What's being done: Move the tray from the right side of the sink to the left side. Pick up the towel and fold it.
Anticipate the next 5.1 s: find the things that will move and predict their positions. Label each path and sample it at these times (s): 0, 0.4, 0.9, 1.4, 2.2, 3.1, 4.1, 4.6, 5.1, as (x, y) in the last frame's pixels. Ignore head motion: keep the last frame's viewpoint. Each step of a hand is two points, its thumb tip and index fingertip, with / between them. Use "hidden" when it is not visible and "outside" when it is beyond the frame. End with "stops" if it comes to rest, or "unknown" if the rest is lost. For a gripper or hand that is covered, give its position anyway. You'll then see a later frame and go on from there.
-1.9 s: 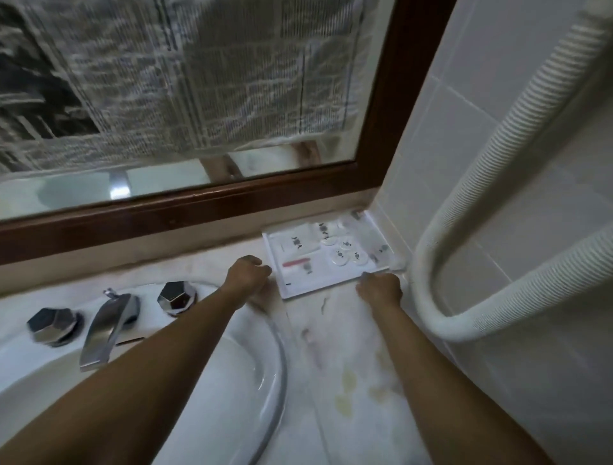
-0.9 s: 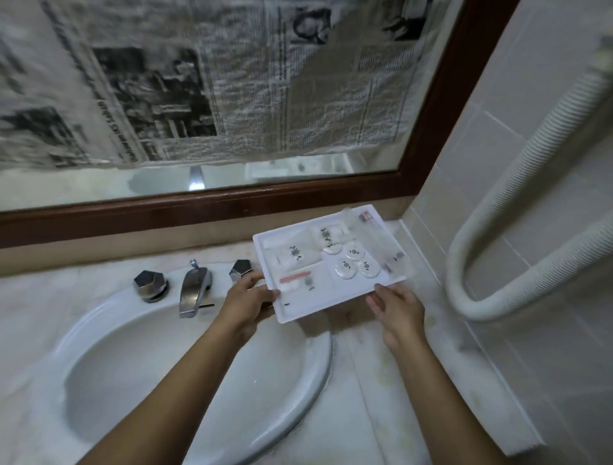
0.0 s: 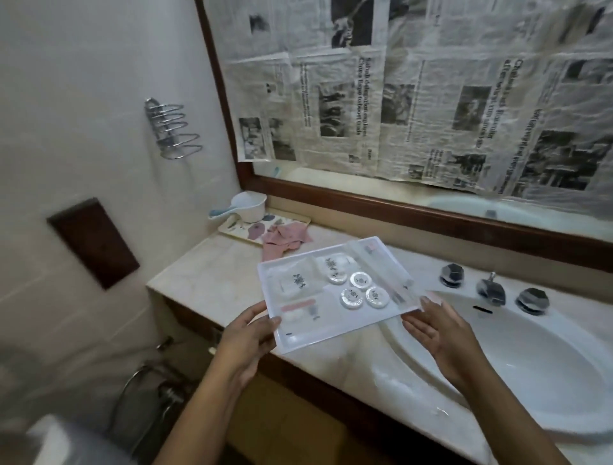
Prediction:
white plastic tray with toiletries: (335, 291) (250, 289) (212, 272) (189, 262) (192, 259) stops
pink striped towel: (284, 239) (284, 239) (284, 239) (284, 239) (284, 239) (280, 238) (300, 203) (376, 208) (397, 254)
left hand: (278, 324)/(276, 308) (194, 337)/(191, 322) (178, 314)/(170, 305) (169, 295)/(160, 290) (172, 288)/(160, 283) (175, 265)/(177, 256) (301, 172)/(306, 174) (361, 142)/(372, 147) (359, 225)/(357, 218)
right hand: (422, 299)/(415, 296) (329, 267)/(321, 275) (275, 250)/(272, 253) (233, 245)/(237, 245) (231, 248)/(232, 247) (263, 245)/(271, 248) (308, 136)/(304, 140) (427, 202)/(415, 201) (470, 202)/(461, 205)

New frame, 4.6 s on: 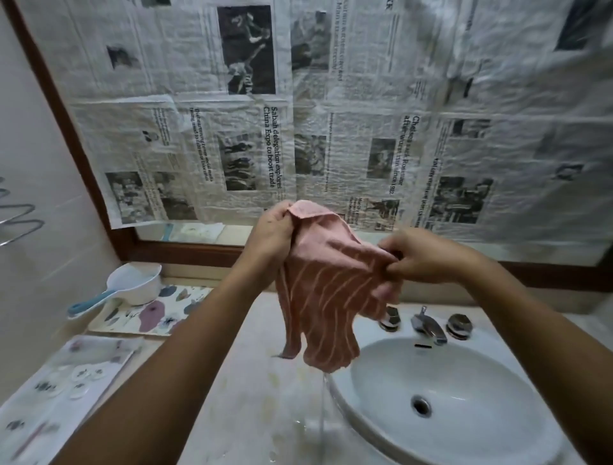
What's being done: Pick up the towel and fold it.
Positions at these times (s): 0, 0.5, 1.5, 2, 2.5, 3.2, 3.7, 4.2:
pink striped towel: (328, 283) (360, 331) (373, 323) (358, 317) (362, 322) (387, 321) (403, 363) (340, 358)
left hand: (300, 210)/(316, 216) (313, 309)/(308, 299) (295, 301)/(300, 294) (307, 315)/(313, 294) (292, 297)/(293, 295) (359, 285)/(361, 289) (391, 337)/(387, 286) (309, 339)/(315, 334)
right hand: (389, 273)/(381, 277) (427, 264)/(418, 267) (429, 279)/(431, 278) (434, 303)/(426, 273) (437, 303)/(439, 301) (424, 278)/(422, 285) (410, 313)/(398, 325) (366, 331)/(361, 338)

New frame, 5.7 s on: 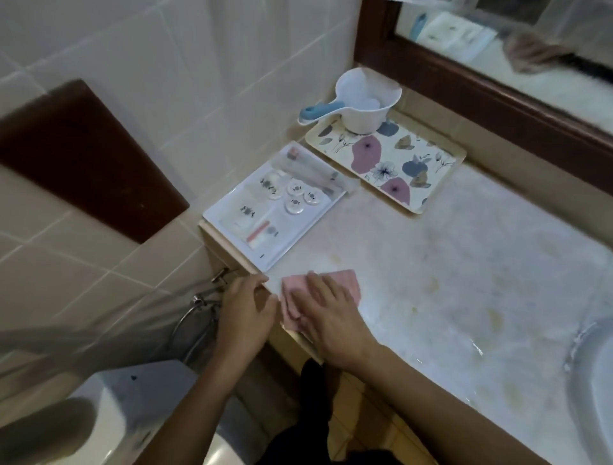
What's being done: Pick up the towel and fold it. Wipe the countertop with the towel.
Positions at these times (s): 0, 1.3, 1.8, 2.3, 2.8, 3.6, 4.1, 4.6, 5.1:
pink striped towel: (321, 295) (349, 296) (362, 291) (360, 232) (392, 262) (419, 316) (465, 253) (476, 223) (480, 222)
left hand: (273, 299)/(269, 281) (294, 302)/(287, 275) (304, 305)/(296, 272) (297, 298)/(296, 271) (298, 297)/(297, 280) (366, 265)/(363, 236) (402, 255)/(397, 227) stops
right hand: (300, 323)/(295, 294) (336, 324)/(325, 293) (348, 315)/(340, 284) (333, 242)/(338, 220) (366, 270)/(370, 248) (392, 332)/(388, 300) (440, 259)/(441, 235) (458, 229)/(454, 209) (461, 226)/(459, 206)

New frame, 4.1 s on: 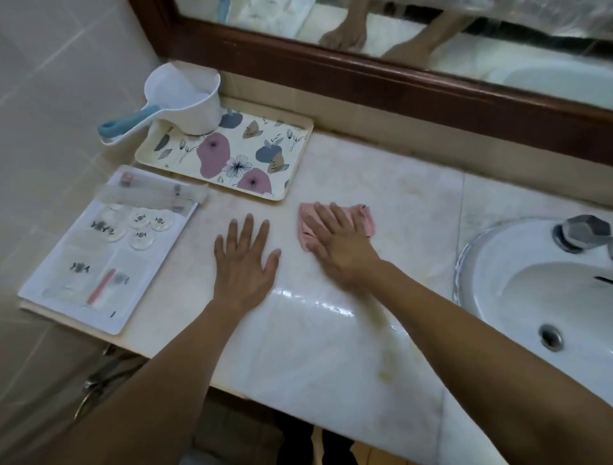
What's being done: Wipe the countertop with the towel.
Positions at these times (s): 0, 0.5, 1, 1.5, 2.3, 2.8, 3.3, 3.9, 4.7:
pink striped towel: (335, 223) (339, 189) (341, 186) (406, 204) (473, 198) (416, 235) (387, 239) (418, 228) (398, 339)
right hand: (313, 239)/(309, 213) (322, 201)/(315, 182) (325, 197)/(319, 178) (400, 213)/(403, 194) (453, 195)/(484, 187) (399, 239)/(404, 213) (373, 250)/(359, 230) (401, 235)/(395, 211) (379, 354)/(368, 316)

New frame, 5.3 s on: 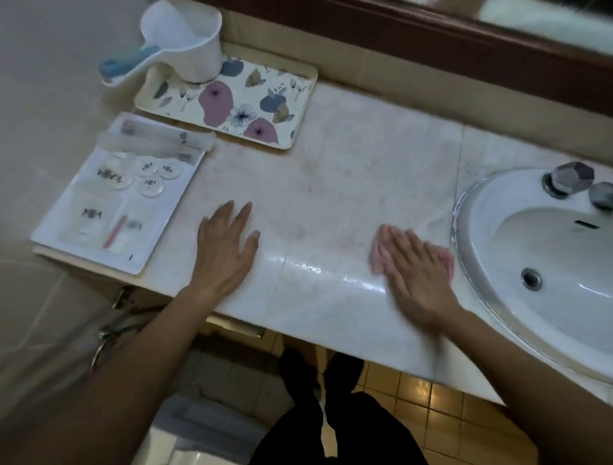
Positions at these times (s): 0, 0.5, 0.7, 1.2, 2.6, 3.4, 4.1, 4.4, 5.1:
pink striped towel: (410, 255) (338, 241) (380, 189) (401, 230) (430, 344) outside outside outside outside
left hand: (253, 233)/(245, 205) (246, 241)/(239, 211) (246, 240)/(239, 210) (244, 239)/(238, 210) (307, 255)/(299, 233) (467, 361)/(460, 326) (469, 361)/(462, 323) (472, 361)/(463, 323) (467, 361)/(455, 325)
right hand: (390, 265)/(388, 232) (324, 257)/(311, 230) (355, 186)/(367, 165) (381, 234)/(381, 206) (388, 361)/(397, 321) outside outside (579, 434)/(587, 397) outside

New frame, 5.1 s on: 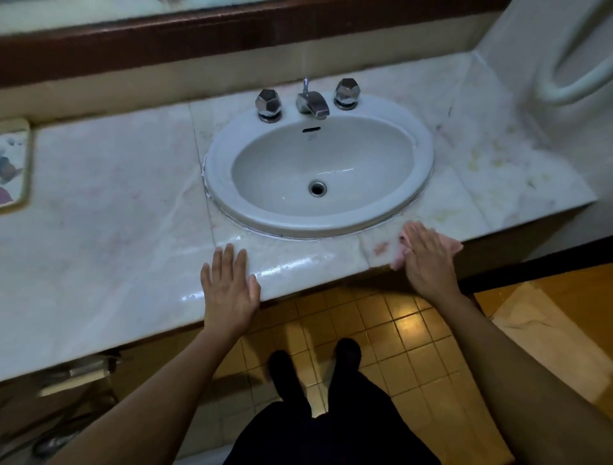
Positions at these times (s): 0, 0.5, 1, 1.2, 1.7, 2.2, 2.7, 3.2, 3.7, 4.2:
pink striped towel: (426, 246) (478, 229) (474, 225) (512, 200) (515, 199) (546, 200) (554, 189) (508, 180) (512, 170) (525, 171)
left hand: (249, 279)/(238, 257) (383, 256)/(380, 233) (394, 254)/(387, 230) (392, 254)/(386, 229) (395, 256)/(389, 232) (453, 228)/(447, 205) (449, 230)/(446, 205) (448, 231)/(446, 205) (452, 231)/(446, 204) (470, 194)/(455, 172)
right hand: (408, 249)/(409, 227) (454, 229)/(454, 209) (448, 239)/(438, 215) (481, 194)/(476, 177) (486, 196)/(487, 175) (518, 197)/(525, 175) (531, 195)/(520, 178) (488, 192)/(473, 171) (487, 186)/(474, 168) (525, 191)/(518, 174)

